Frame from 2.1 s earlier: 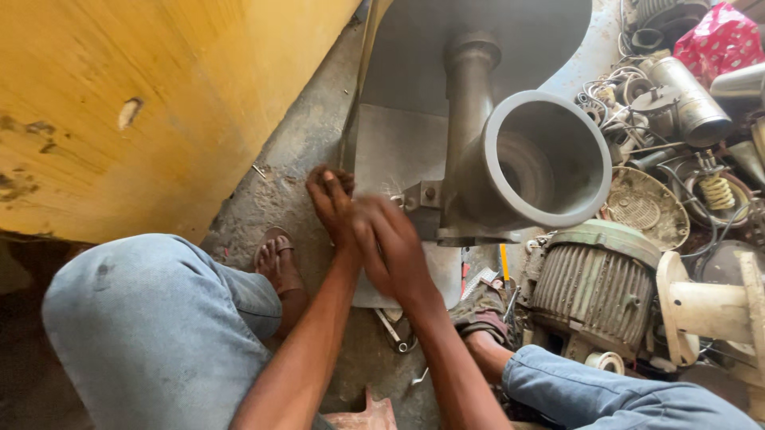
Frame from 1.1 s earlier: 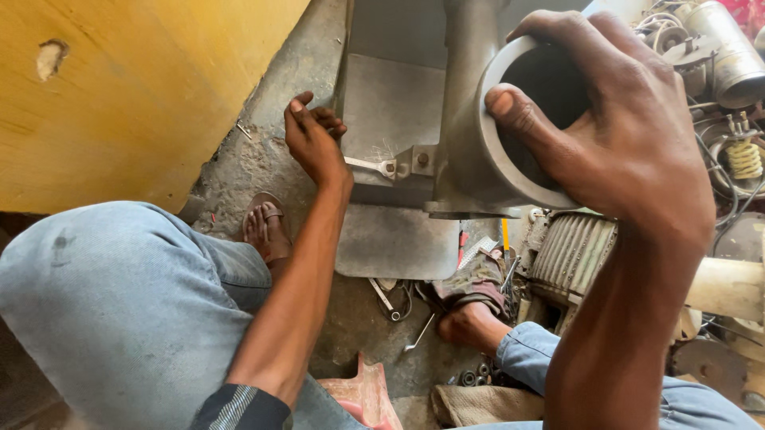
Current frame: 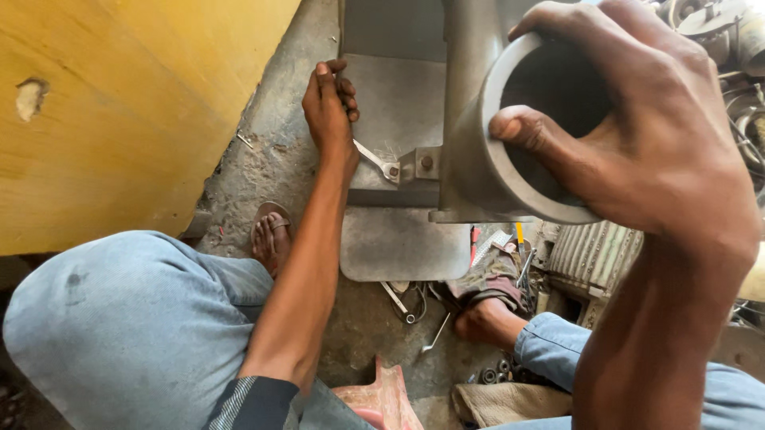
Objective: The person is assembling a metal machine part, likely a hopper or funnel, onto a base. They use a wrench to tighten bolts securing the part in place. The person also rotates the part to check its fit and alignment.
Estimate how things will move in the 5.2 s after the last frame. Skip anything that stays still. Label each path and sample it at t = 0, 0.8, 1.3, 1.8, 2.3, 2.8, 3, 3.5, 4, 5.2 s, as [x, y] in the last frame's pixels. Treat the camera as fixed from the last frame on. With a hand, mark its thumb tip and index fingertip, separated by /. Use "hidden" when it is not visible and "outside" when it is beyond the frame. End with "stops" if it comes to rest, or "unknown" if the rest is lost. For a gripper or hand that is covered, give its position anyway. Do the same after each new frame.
silver open-ended wrench: [361, 148] [363, 133] [366, 138] [342, 193] [347, 186] [355, 170] [351, 174] [351, 178] [352, 175] [356, 167]
left hand: [323, 64]/[348, 67] [341, 47]/[367, 50] [334, 58]/[357, 69] [269, 176]/[292, 184] [272, 186]/[301, 188] [279, 170]/[303, 180] [283, 158]/[308, 168] [282, 146]/[309, 140] [292, 138]/[308, 127] [276, 131]/[299, 121]
right hand: [495, 125]/[540, 30] [503, 123]/[557, 41] [514, 127]/[562, 42] [501, 116]/[558, 31] [501, 112]/[542, 36] [512, 123]/[546, 97] [515, 95]/[556, 64] [504, 115]/[546, 49] [511, 119]/[538, 76] [521, 123]/[560, 63]

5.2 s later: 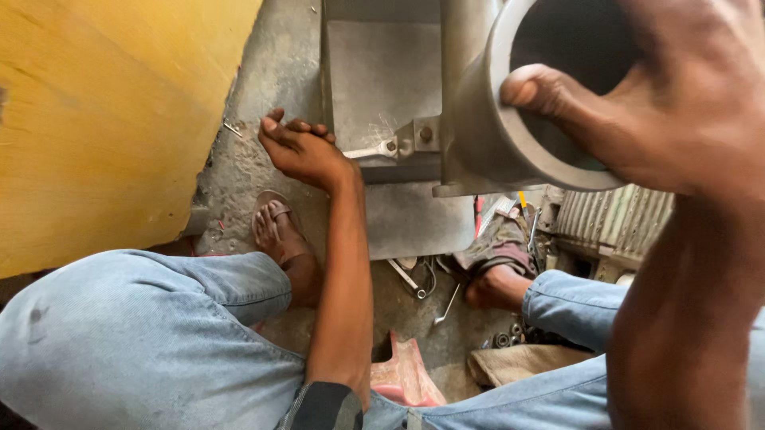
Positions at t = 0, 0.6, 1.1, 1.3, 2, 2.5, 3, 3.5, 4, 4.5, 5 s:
grey metal machine with funnel hopper: [480, 102] [496, 107] [482, 93] [478, 114] [478, 114] [498, 102] [484, 108] [484, 113] [495, 106] [492, 100] [485, 99]
silver open-ended wrench: [351, 154] [357, 135] [351, 137] [340, 141] [601, 194] [480, 140] hidden hidden hidden hidden hidden
left hand: [265, 124]/[288, 112] [273, 81]/[298, 76] [267, 83]/[316, 87] [254, 67]/[300, 80] [552, 382]/[512, 344] [520, 63]/[527, 14] [513, 91]/[525, 65] [514, 88]/[527, 69] [522, 86]/[531, 69] [496, 77]/[511, 79] [495, 75]/[502, 83]
right hand: [529, 88]/[566, 18] [597, 71]/[565, 85] [603, 4]/outside [577, 188]/[586, 176] [587, 225]/[551, 220] [463, 141]/[470, 137] [462, 147]/[450, 124] [459, 142]/[436, 118] [464, 122]/[449, 95] [477, 149]/[479, 134] [469, 154]/[471, 157]

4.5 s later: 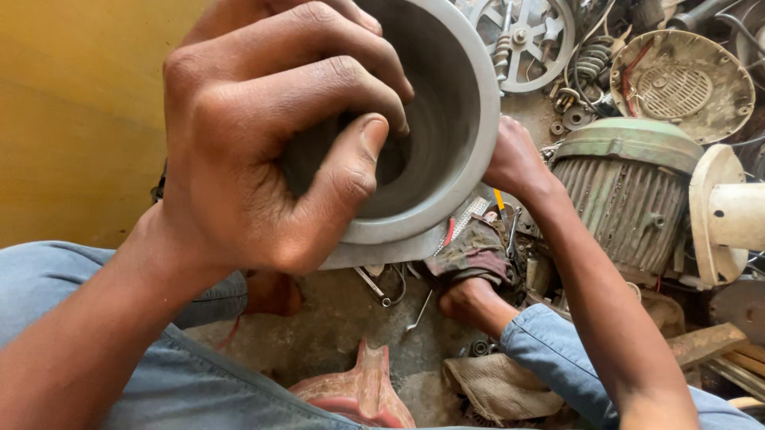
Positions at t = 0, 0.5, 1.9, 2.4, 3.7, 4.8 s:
grey metal machine with funnel hopper: [394, 137] [383, 138] [388, 121] [400, 137] [403, 142] [410, 148]
left hand: [341, 135]/[363, 135] [333, 134]/[349, 142] [349, 115]/[353, 131] [355, 127]/[371, 139] [360, 139]/[372, 152] [395, 158]/[383, 165]
right hand: [457, 156]/[461, 138] [451, 161]/[455, 163] [454, 163]/[460, 159] [444, 156]/[450, 158] [420, 159]/[465, 161] [456, 161]/[461, 163]

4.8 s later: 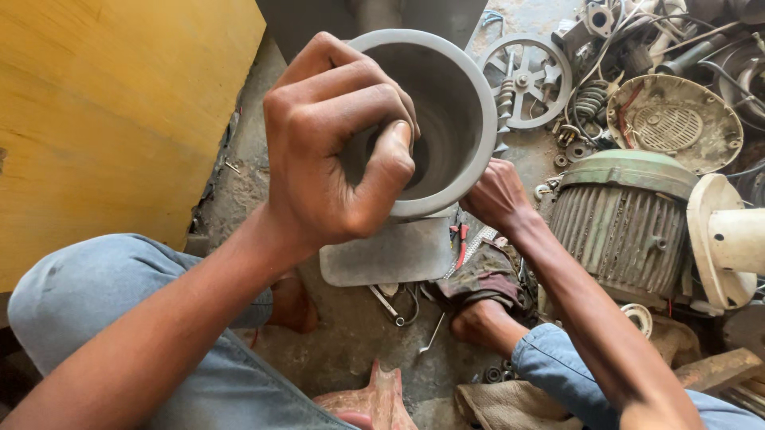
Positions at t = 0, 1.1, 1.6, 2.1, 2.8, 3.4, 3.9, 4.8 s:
grey metal machine with funnel hopper: [412, 143] [416, 131] [421, 137] [416, 133] [421, 126] [415, 135] [413, 140] [399, 137]
left hand: [398, 134]/[391, 144] [396, 132]/[395, 134] [395, 139]/[398, 138] [393, 138]/[393, 139] [399, 134]/[395, 141] [392, 136]/[389, 143] [390, 144]/[386, 143] [371, 138]/[367, 139]
right hand: [460, 178]/[464, 180] [475, 180]/[480, 175] [461, 184]/[457, 166] [467, 190]/[468, 168] [447, 189]/[449, 164] [456, 189]/[457, 178] [459, 173]/[459, 145] [450, 179]/[458, 170]

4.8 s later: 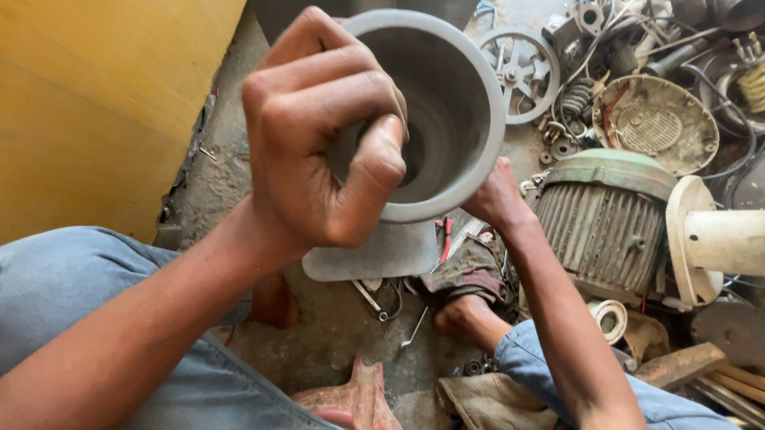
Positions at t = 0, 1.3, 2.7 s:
grey metal machine with funnel hopper: [412, 137] [415, 139] [423, 109]
right hand: [445, 178]/[452, 170] [445, 185]/[450, 172] [444, 162]/[429, 140]

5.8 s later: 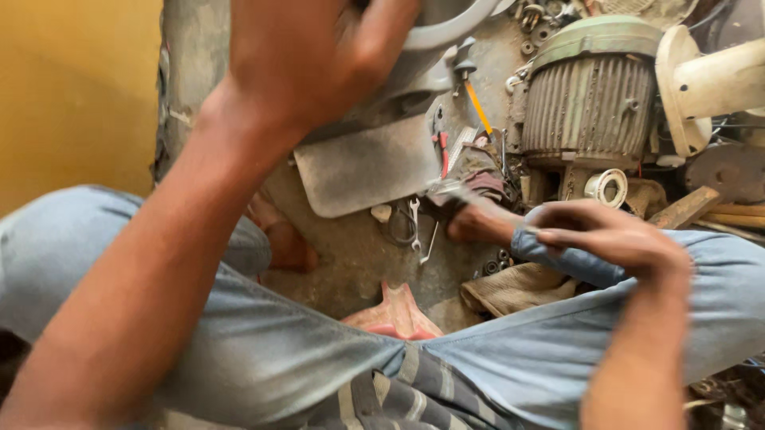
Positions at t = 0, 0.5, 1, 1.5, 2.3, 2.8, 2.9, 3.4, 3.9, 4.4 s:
grey metal machine with funnel hopper: [382, 72] [413, 26] outside outside [413, 2] [413, 14] [413, 14] [415, 21] [416, 19] [451, 32]
silver combination wrench with ring end: [472, 199] [526, 59] [488, 18] [482, 9] [489, 23] [502, 58] [505, 59] [507, 78] [504, 89] [486, 57]
left hand: outside/[376, 15] outside/[373, 3] outside/[371, 12] outside/[375, 12] [436, 95]/[381, 67] [424, 86]/[371, 70] [417, 87]/[369, 70] [402, 95]/[369, 62] [408, 84]/[373, 66] [451, 108]/outside
right hand: [539, 242]/[531, 234] [501, 66]/[488, 70] [419, 83]/[408, 75] [424, 77]/[428, 69] [428, 71]/[435, 69] [417, 76]/[434, 76] [416, 78]/[436, 80] [410, 84]/[442, 92] [405, 87]/[434, 98] [453, 47]/[464, 41]

